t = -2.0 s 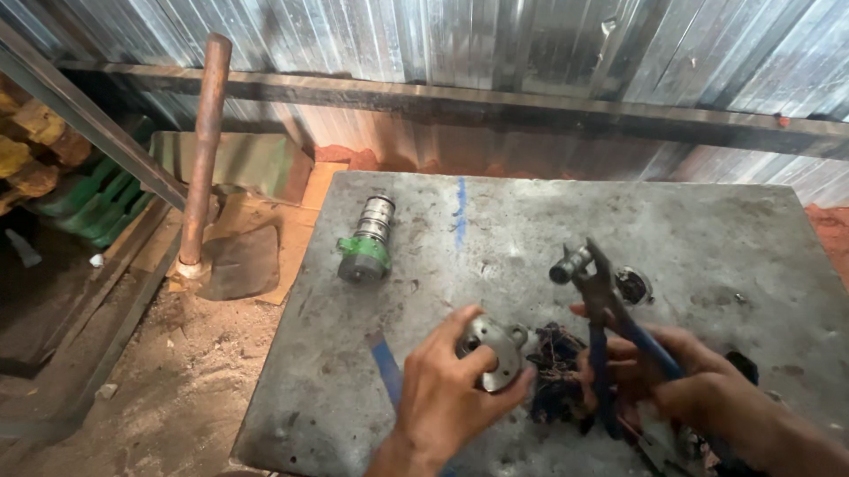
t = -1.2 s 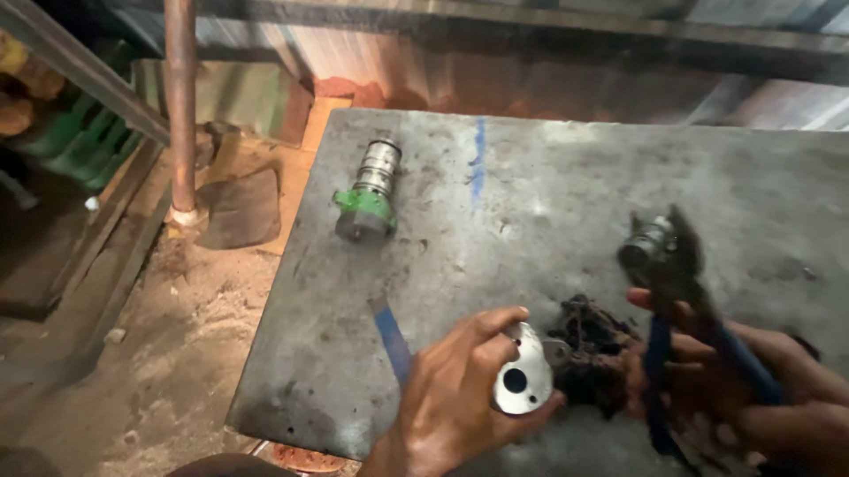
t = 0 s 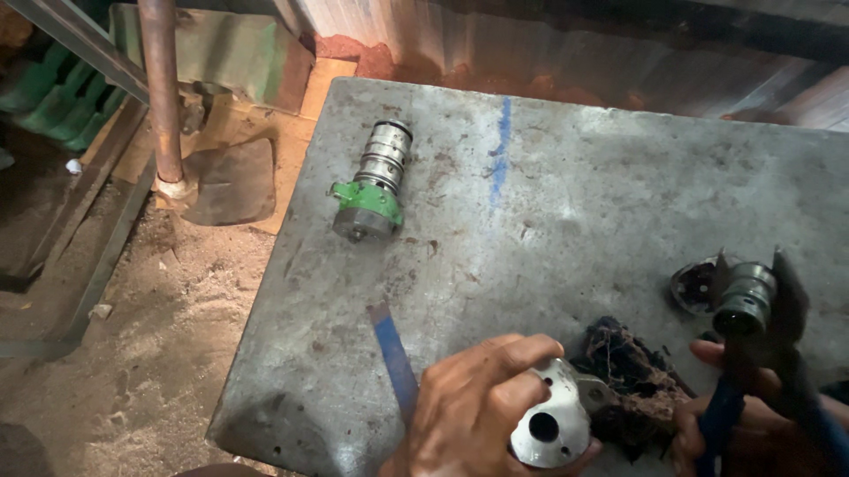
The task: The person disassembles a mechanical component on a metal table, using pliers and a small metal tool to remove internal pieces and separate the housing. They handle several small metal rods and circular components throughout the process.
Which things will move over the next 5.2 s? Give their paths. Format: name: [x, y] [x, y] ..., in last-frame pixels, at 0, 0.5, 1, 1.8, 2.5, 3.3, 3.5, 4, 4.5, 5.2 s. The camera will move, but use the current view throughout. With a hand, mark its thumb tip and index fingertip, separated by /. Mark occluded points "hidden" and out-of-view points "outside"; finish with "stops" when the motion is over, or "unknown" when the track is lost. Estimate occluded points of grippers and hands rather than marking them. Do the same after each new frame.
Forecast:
silver metal housing with hole: [550, 415] [554, 411] [570, 423] [596, 467] [589, 476] outside [594, 476] outside [571, 449] [577, 435]
blue-handled pliers: [765, 364] [766, 377] [728, 429] outside outside outside hidden hidden hidden hidden
small grooved metal cylinder: [744, 301] [728, 312] [591, 316] [602, 399] [599, 404] [623, 425] [622, 416] [630, 398] [637, 394] [643, 401]
left hand: [600, 443]/[544, 387] [607, 444]/[555, 372] [620, 454]/[588, 367] [611, 430]/[587, 396] [604, 431]/[582, 386] [619, 456]/[596, 401] [608, 443]/[595, 398] [631, 460]/[625, 407] [622, 436]/[606, 391] [621, 433]/[601, 392]
right hand: [752, 393]/[678, 361] [717, 384]/[668, 359] [704, 418]/[671, 363] outside/[695, 380] [681, 427]/[685, 337] [674, 437]/[669, 349] [682, 413]/[670, 331] [682, 381]/[631, 351] [688, 405]/[657, 359] [682, 434]/[679, 382]

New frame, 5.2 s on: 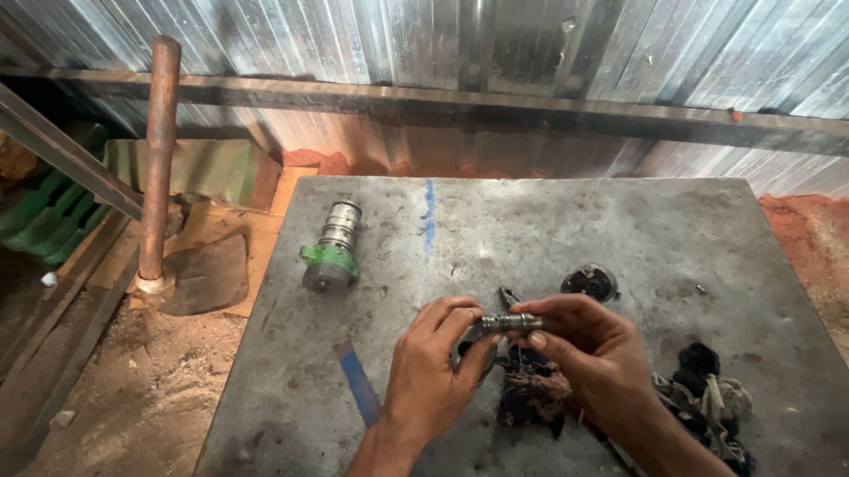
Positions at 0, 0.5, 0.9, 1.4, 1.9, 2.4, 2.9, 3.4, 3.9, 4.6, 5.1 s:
small grooved metal cylinder: [509, 322] [532, 328] [564, 324] [558, 313] [554, 322] [551, 323] [553, 346] [539, 345] [565, 329] [541, 324] [534, 341]
left hand: [495, 337]/[483, 318] [498, 340]/[484, 312] [513, 342]/[486, 308] [516, 354]/[488, 309] [516, 351]/[488, 306] [519, 351]/[488, 309] [519, 349]/[488, 308] [520, 350]/[489, 309] [520, 348]/[491, 310] [512, 351]/[482, 311] [503, 353]/[483, 307]
right hand: [537, 341]/[533, 312] [553, 340]/[553, 313] [582, 330]/[572, 305] [577, 334]/[561, 301] [570, 327]/[545, 296] [551, 351]/[547, 296] [538, 373]/[556, 311] [544, 367]/[535, 314] [574, 332]/[563, 305] [574, 347]/[551, 309] [563, 359]/[563, 339]

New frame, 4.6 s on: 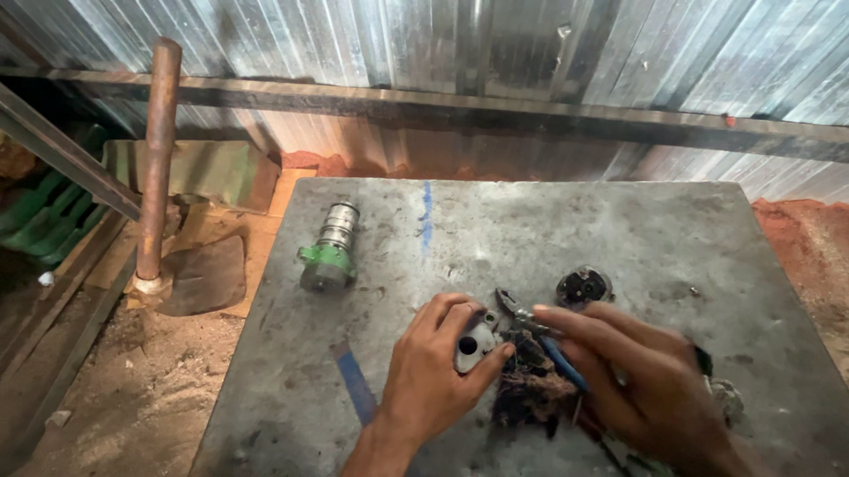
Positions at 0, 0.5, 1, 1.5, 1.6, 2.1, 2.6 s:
small grooved metal cylinder: [537, 325] [531, 341] [510, 332] [517, 326] [525, 330] [523, 340] [522, 358]
right hand: [569, 347]/[547, 309] [559, 360]/[559, 340] [537, 336]/[534, 329] [547, 321]/[538, 318] [556, 313]/[538, 314] [551, 325]/[534, 328] [547, 370]/[501, 357]

